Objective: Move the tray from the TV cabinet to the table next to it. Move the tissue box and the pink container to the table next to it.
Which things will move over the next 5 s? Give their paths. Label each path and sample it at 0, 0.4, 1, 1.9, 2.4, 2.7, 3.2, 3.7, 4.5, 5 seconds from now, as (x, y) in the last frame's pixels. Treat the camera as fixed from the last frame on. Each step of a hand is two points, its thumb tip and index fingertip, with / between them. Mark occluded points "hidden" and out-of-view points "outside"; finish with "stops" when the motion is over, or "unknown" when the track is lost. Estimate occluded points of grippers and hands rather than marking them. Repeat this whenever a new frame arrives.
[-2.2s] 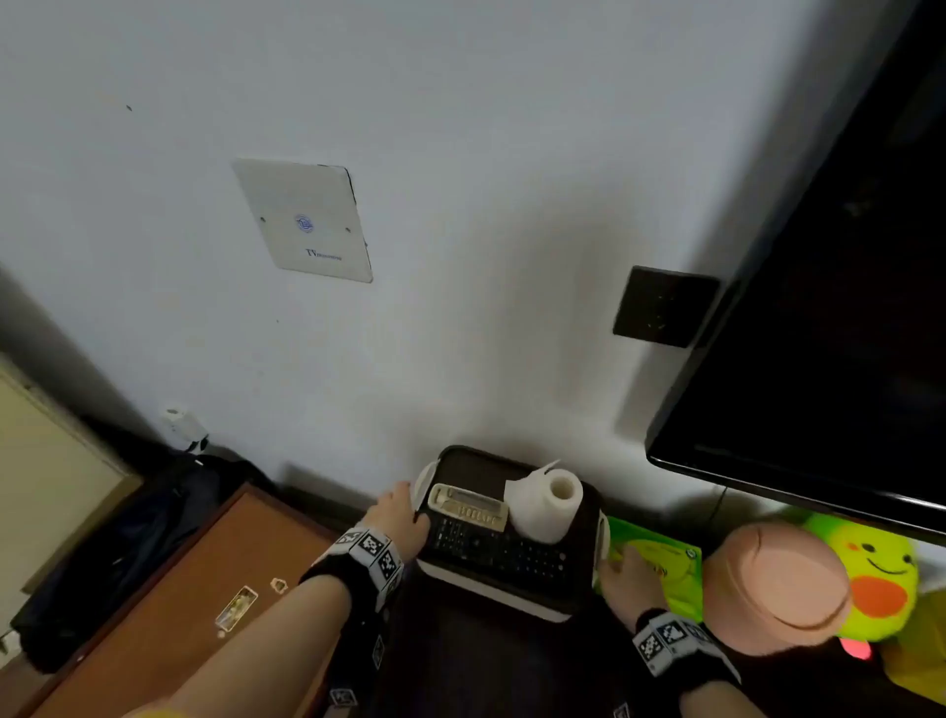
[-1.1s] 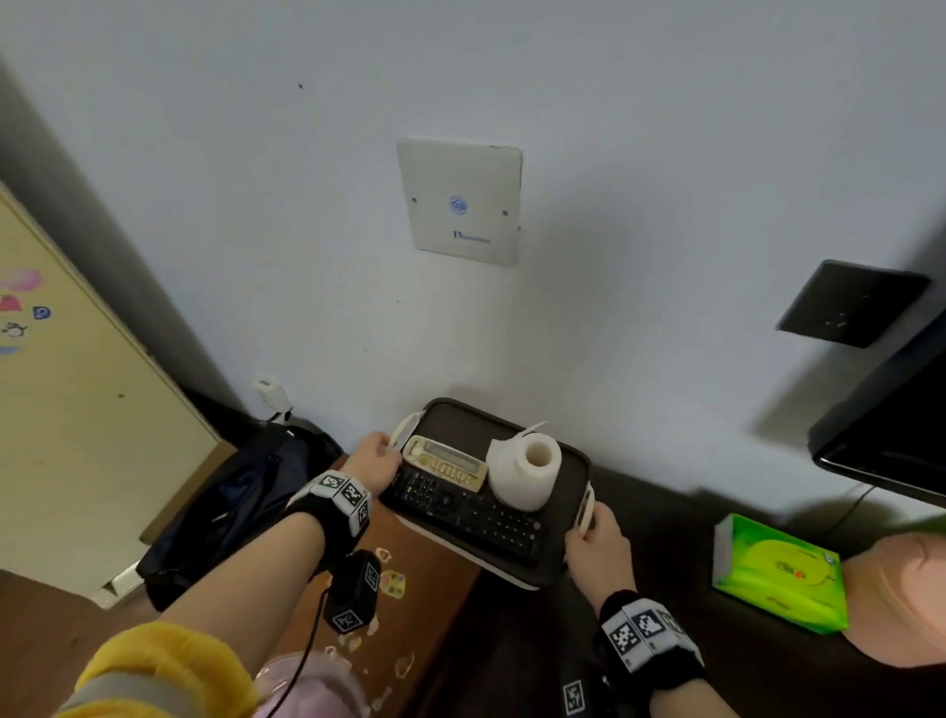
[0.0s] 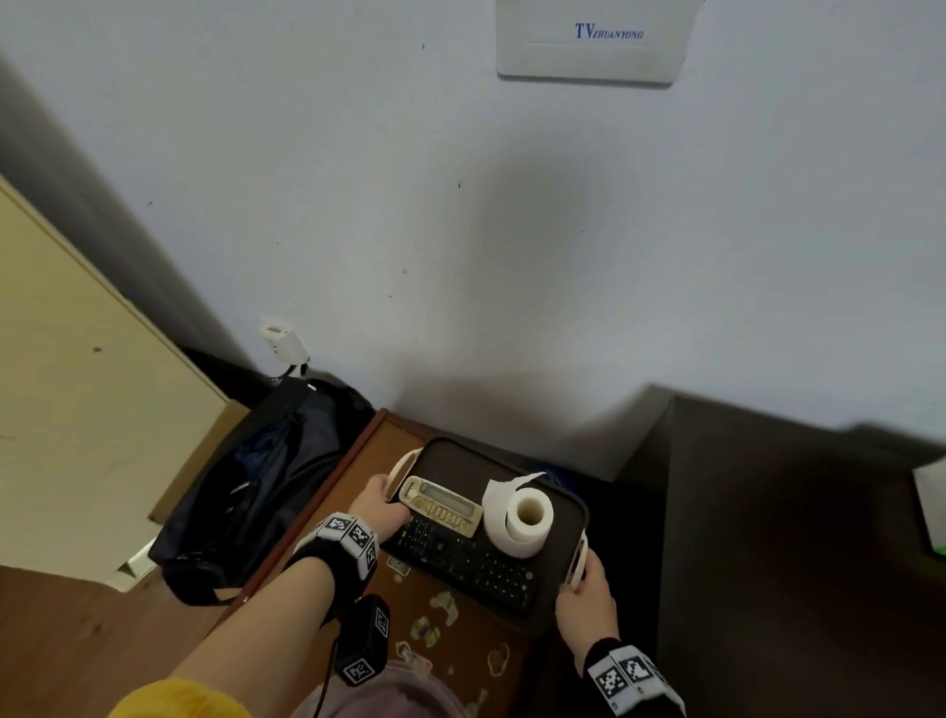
green tissue pack: (934, 503) (934, 503) (934, 503) (945, 534) (907, 565) (755, 552) (284, 611) (235, 690) (213, 700) hidden
pink round container: outside outside outside outside outside outside (351, 557) (283, 601) (265, 641) hidden
left hand: (402, 515)/(392, 486) (421, 482)/(396, 448) (892, 511)/(848, 446) outside outside (828, 640)/(769, 513) (220, 706)/(181, 622) outside/(150, 703) outside/(140, 676) (277, 619)/(265, 539)
right hand: (556, 584)/(562, 538) (588, 569)/(617, 524) outside outside outside outside (304, 689)/(353, 481) (241, 670)/(267, 540) (238, 716)/(240, 597) (342, 648)/(351, 565)

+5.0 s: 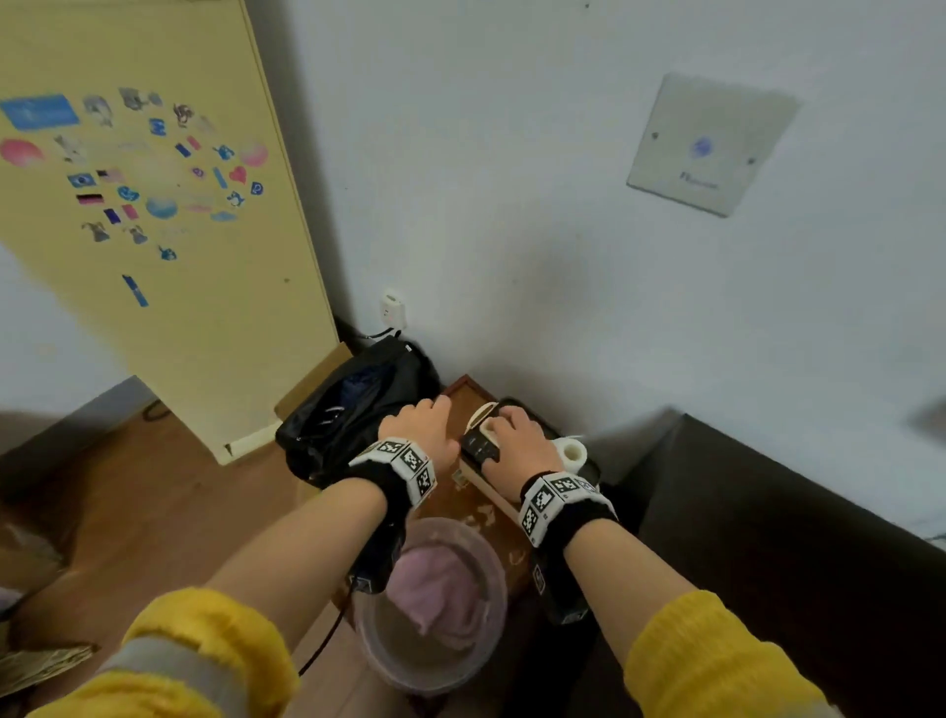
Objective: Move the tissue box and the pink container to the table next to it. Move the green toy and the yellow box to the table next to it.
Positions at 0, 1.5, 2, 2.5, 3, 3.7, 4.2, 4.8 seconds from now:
green avocado plush toy: outside outside outside outside outside (630, 592) (482, 564) (435, 506)
yellow tin box: outside outside outside outside outside (769, 644) (635, 580) (570, 526)
left hand: (455, 433)/(447, 400) outside outside outside outside (691, 627)/(614, 522) (537, 583)/(452, 510) (476, 512)/(404, 458)
right hand: (482, 456)/(487, 426) outside outside outside outside outside/(822, 567) (651, 623)/(663, 496) (576, 556)/(581, 449)

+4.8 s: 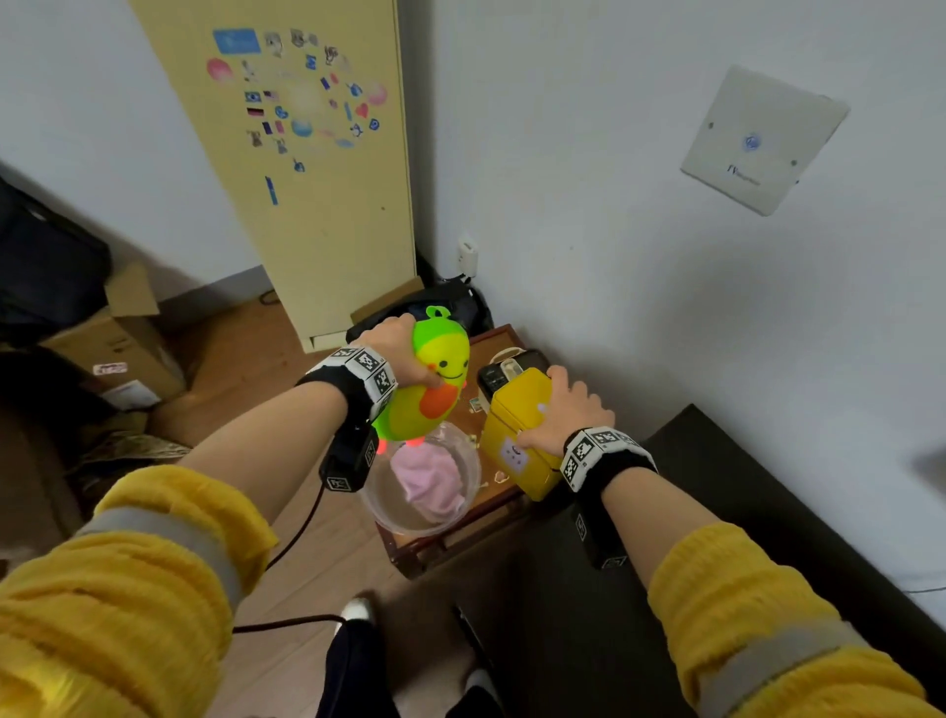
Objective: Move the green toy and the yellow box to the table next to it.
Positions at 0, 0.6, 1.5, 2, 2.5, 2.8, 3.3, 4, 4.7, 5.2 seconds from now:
green avocado plush toy: (426, 379) (363, 328) (422, 298) (445, 313) (456, 319) (450, 318) (451, 329) (463, 357) (460, 347) (452, 352)
yellow tin box: (526, 432) (452, 378) (472, 365) (473, 379) (471, 380) (467, 378) (465, 394) stops
left hand: (448, 384)/(412, 337) (371, 334)/(361, 290) (418, 299)/(413, 278) (437, 312)/(438, 293) (444, 317)/(447, 298) (440, 316)/(442, 296) (440, 327)/(442, 304) (457, 357)/(453, 338) (441, 347)/(451, 328) (406, 410)/(403, 398)
right hand: (515, 443)/(550, 373) (436, 385)/(490, 338) (451, 356)/(503, 344) (447, 372)/(500, 356) (453, 370)/(503, 353) (444, 370)/(493, 351) (444, 392)/(487, 367) (447, 404)/(486, 370) (462, 387)/(486, 359) (430, 459)/(431, 459)

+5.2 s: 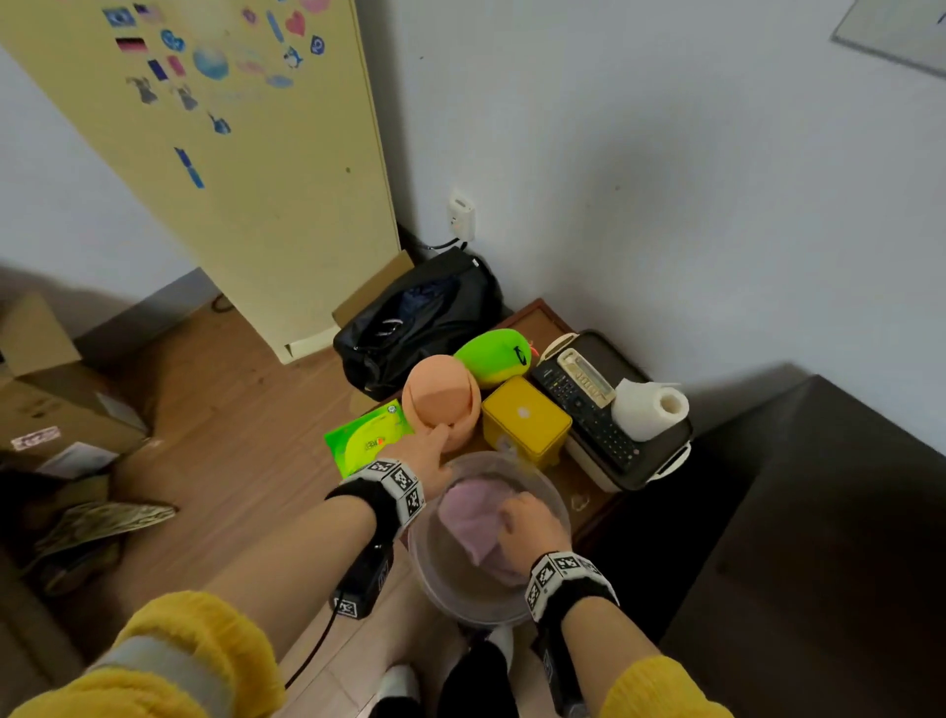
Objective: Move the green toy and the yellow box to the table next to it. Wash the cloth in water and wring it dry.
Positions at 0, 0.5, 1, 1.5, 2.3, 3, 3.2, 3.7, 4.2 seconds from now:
pink-purple cloth: (480, 521) (490, 513) (482, 535) (479, 525) (487, 526) (475, 528) (477, 529) (481, 548) (489, 538)
left hand: (462, 462)/(449, 440) (443, 507)/(455, 501) (467, 515)/(466, 512) (463, 524)/(449, 506) (478, 515)/(479, 524) (460, 528)/(462, 500) (474, 528)/(473, 508) (475, 523)/(467, 529) (486, 554)/(485, 532)
right hand: (505, 521)/(503, 515) (470, 553)/(488, 510) (481, 532)/(472, 510) (475, 558)/(491, 507) (493, 527)/(484, 525) (471, 551)/(492, 529) (472, 538)/(473, 547) (488, 518)/(483, 530) (494, 562)/(487, 551)

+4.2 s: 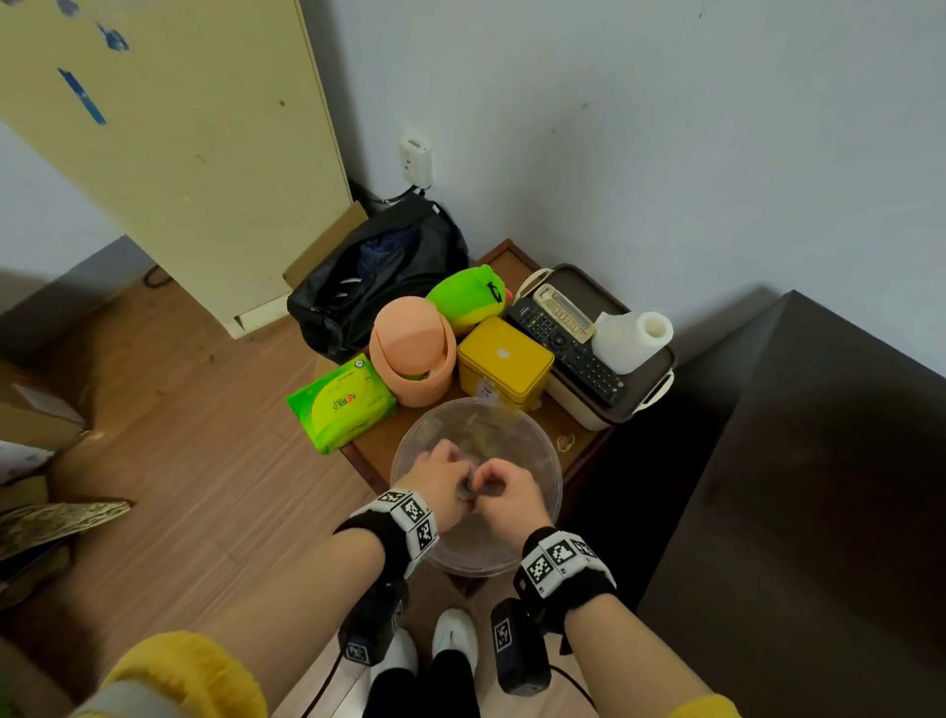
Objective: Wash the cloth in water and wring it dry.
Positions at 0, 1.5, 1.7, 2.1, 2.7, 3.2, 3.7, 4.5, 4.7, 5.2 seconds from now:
pink-purple cloth: (476, 486) (479, 464) (481, 480) (493, 462) (502, 464) (482, 470) (482, 459) (493, 452) (489, 452) (486, 460)
left hand: (475, 502)/(472, 481) (443, 428)/(457, 426) (422, 456)/(437, 448) (490, 503)/(480, 452) (479, 467)/(495, 448) (458, 475)/(470, 413) (472, 483)/(493, 423) (477, 445)/(483, 427) (478, 439)/(472, 439) (474, 447)/(468, 454)
right hand: (484, 508)/(476, 496) (487, 505)/(500, 498) (491, 509)/(506, 484) (497, 477)/(507, 439) (483, 509)/(505, 440) (476, 518)/(470, 481) (462, 492)/(472, 442) (471, 481)/(469, 471) (468, 473)/(467, 464) (475, 468)/(486, 474)

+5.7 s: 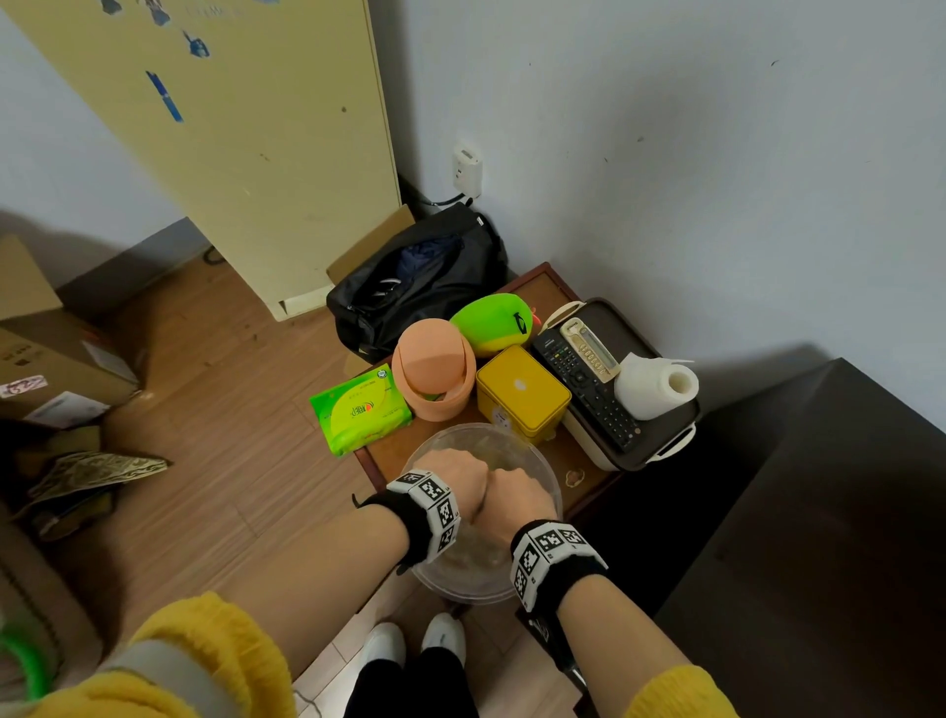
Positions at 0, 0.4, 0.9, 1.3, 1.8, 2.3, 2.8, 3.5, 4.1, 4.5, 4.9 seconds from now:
pink-purple cloth: (483, 496) (484, 506) (471, 520) (461, 514) (461, 514) (460, 528) (460, 518) (446, 505) (450, 508) (600, 520) outside
left hand: (469, 491)/(463, 492) (473, 518)/(460, 516) (459, 551)/(447, 536) (442, 523)/(449, 494) (446, 514)/(453, 490) (448, 529)/(434, 527) (449, 530)/(456, 498) (410, 509)/(415, 464) (409, 500)/(438, 427) (637, 509)/(624, 467) outside
right hand: (479, 504)/(485, 508) (480, 516)/(486, 515) (465, 525)/(475, 504) (448, 539)/(460, 499) (441, 533)/(454, 538) (449, 535)/(461, 532) (452, 529)/(467, 501) (450, 528)/(438, 482) (464, 480)/(458, 486) (692, 475)/(630, 450) outside

